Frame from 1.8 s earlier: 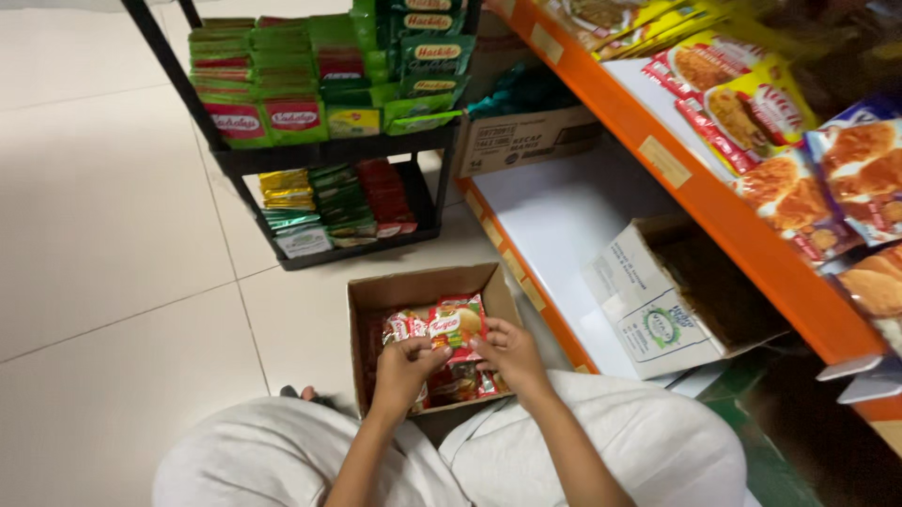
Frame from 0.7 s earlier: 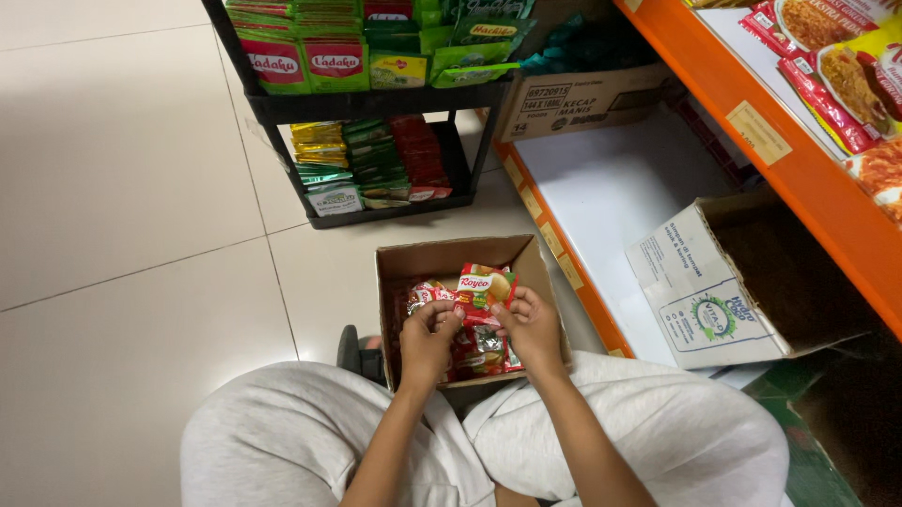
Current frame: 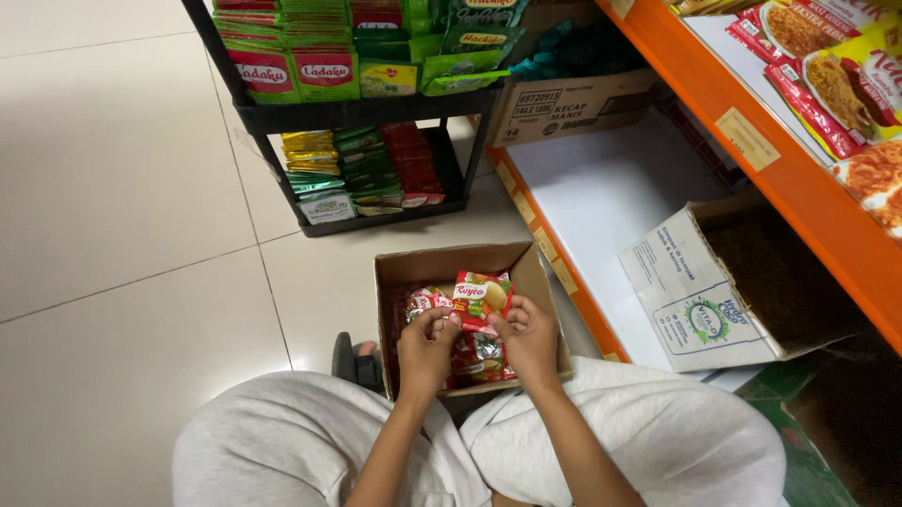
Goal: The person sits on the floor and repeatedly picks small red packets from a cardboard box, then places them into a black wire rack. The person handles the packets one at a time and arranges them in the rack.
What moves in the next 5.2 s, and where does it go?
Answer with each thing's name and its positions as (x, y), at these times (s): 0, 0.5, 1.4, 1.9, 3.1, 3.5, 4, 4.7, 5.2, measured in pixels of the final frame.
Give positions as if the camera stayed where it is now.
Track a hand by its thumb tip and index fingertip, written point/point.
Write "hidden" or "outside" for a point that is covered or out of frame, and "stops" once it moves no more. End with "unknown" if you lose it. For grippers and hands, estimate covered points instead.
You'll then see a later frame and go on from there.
red Royco seasoning packet: (482, 299) (483, 303) (426, 188) (418, 194) (412, 197) (411, 190) (412, 190) stops
left hand: (458, 321)/(454, 312) (469, 320)/(466, 314) (417, 218)/(417, 218) (416, 217)/(420, 221) (416, 223)/(421, 225) (414, 223)/(419, 224) (412, 225)/(418, 224) (413, 227)/(419, 226) (410, 220)/(418, 219)
right hand: (491, 316)/(499, 301) (493, 318)/(501, 302) (456, 192)/(447, 191) (439, 202)/(427, 199) (418, 193)/(422, 204) (421, 185)/(418, 183) (426, 181)/(419, 183) (435, 178)/(425, 177) (432, 168)/(426, 165)

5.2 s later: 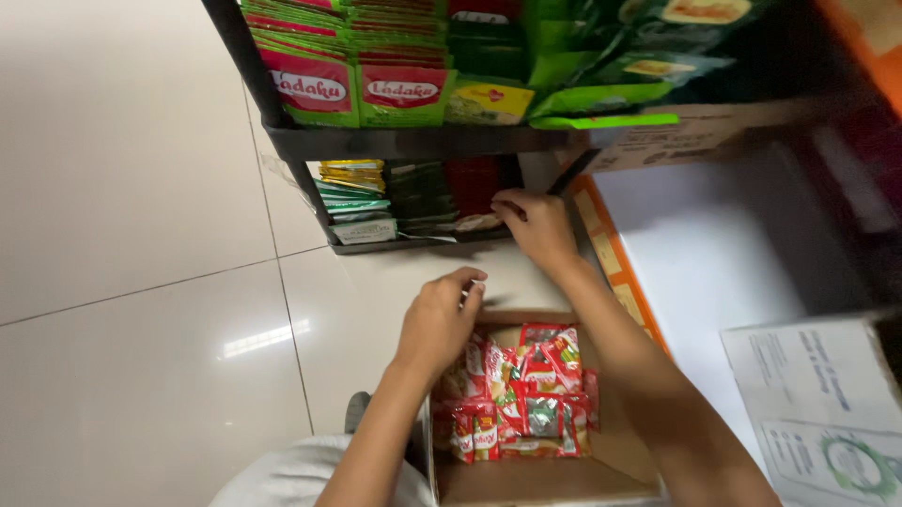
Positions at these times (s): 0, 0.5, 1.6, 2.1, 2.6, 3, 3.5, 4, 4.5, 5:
red Royco seasoning packet: (476, 223) (489, 235) stops
red Royco seasoning packet: hidden hidden (511, 305) (565, 375) (567, 386) (577, 410) (572, 422) (561, 394) (509, 312) (557, 368)
left hand: (475, 286)/(482, 279) (533, 375)/(533, 363) (476, 317)/(480, 313) (529, 368)/(529, 372) (563, 394)/(562, 362) (578, 406)/(579, 400) (565, 395)/(565, 396) (551, 379)/(557, 378) (472, 305)/(483, 310) (542, 356)/(544, 361)
right hand: (500, 203)/(492, 198) (604, 428)/(590, 423) (607, 396)/(601, 342) (608, 399)/(618, 341) (593, 414)/(602, 359) (603, 397)/(612, 356) (587, 404)/(588, 371) (623, 385)/(629, 344) (622, 388)/(625, 341) (597, 400)/(606, 347)

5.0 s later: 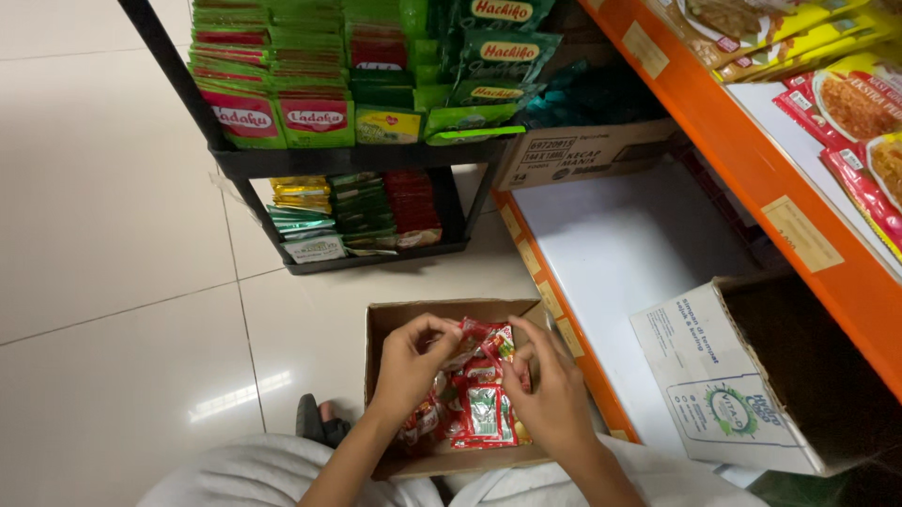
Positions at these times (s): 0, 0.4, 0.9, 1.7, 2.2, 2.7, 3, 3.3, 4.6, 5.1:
red Royco seasoning packet: (472, 342) (474, 355) (478, 373) (498, 405) (488, 397) (468, 369) (465, 365) (477, 352) (494, 353) (491, 364)
left hand: (459, 333)/(461, 337) (455, 334)/(456, 338) (463, 342)/(460, 349) (481, 381)/(481, 379) (483, 384)/(485, 388) (464, 361)/(463, 357) (462, 356)/(465, 352) (466, 357)/(467, 346) (474, 350)/(468, 365) (476, 360)/(467, 343)
right hand: (508, 368)/(511, 319) (502, 371)/(524, 302) (494, 373)/(499, 325) (486, 381)/(496, 341) (484, 375)/(493, 331) (484, 392)/(500, 312) (485, 389)/(524, 296) (489, 367)/(505, 320) (507, 361)/(518, 327) (506, 365)/(510, 339)

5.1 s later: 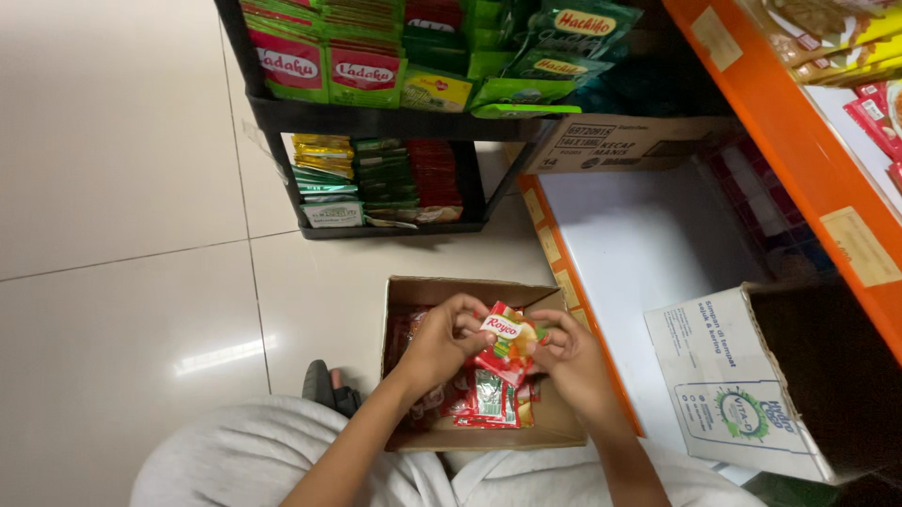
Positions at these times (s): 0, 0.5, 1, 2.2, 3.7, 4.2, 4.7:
red Royco seasoning packet: (509, 342) (501, 366) (534, 281) hidden (438, 208) (432, 214) (439, 210)
left hand: (496, 337)/(488, 319) (500, 351)/(493, 331) (466, 374)/(453, 363) (469, 359)/(453, 340) (463, 357)/(451, 345) (459, 359)/(448, 349) (460, 365)/(446, 350)
right hand: (524, 344)/(529, 319) (506, 362)/(510, 346) (543, 288)/(550, 287) (444, 227)/(446, 223) (455, 203)/(453, 198) (452, 234)/(440, 231) (456, 238)/(438, 231)

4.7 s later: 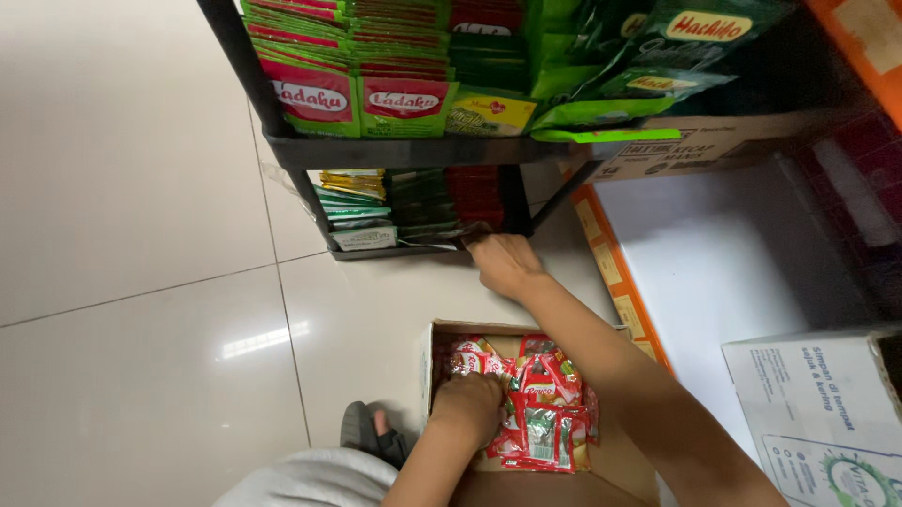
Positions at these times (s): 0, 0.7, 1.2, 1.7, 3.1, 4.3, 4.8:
right hand: (497, 265)/(476, 256) (498, 258)/(471, 246) (497, 274)/(466, 246) (495, 270)/(469, 251) (508, 232)/(491, 200) (498, 200)/(494, 204) (507, 179)/(504, 191)

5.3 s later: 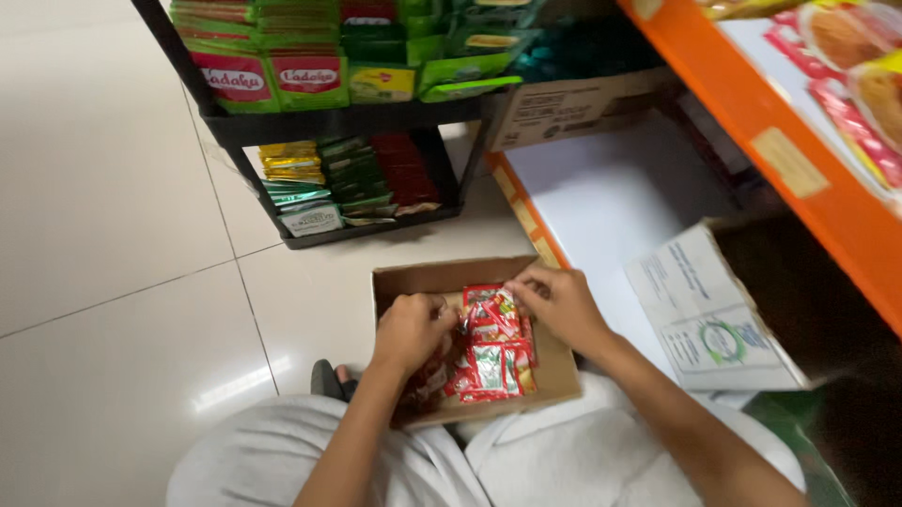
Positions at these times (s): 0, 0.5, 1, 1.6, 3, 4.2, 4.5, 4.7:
red Royco seasoning packet: (486, 306) (486, 306) (493, 307) (477, 302) (462, 307) (460, 298) (465, 299) (477, 309)
left hand: (453, 314)/(447, 323) (459, 356)/(449, 370) (474, 326)/(467, 332) (462, 303)/(472, 297) (454, 310)/(454, 311) (454, 310)/(449, 278) (450, 310)/(441, 288) (459, 313)/(447, 293)
right hand: (508, 290)/(505, 292) (503, 355)/(492, 336) (508, 324)/(505, 322) (509, 285)/(509, 272) (498, 309)/(497, 284) (495, 302)/(510, 271) (480, 320)/(519, 251) (494, 323)/(501, 278)

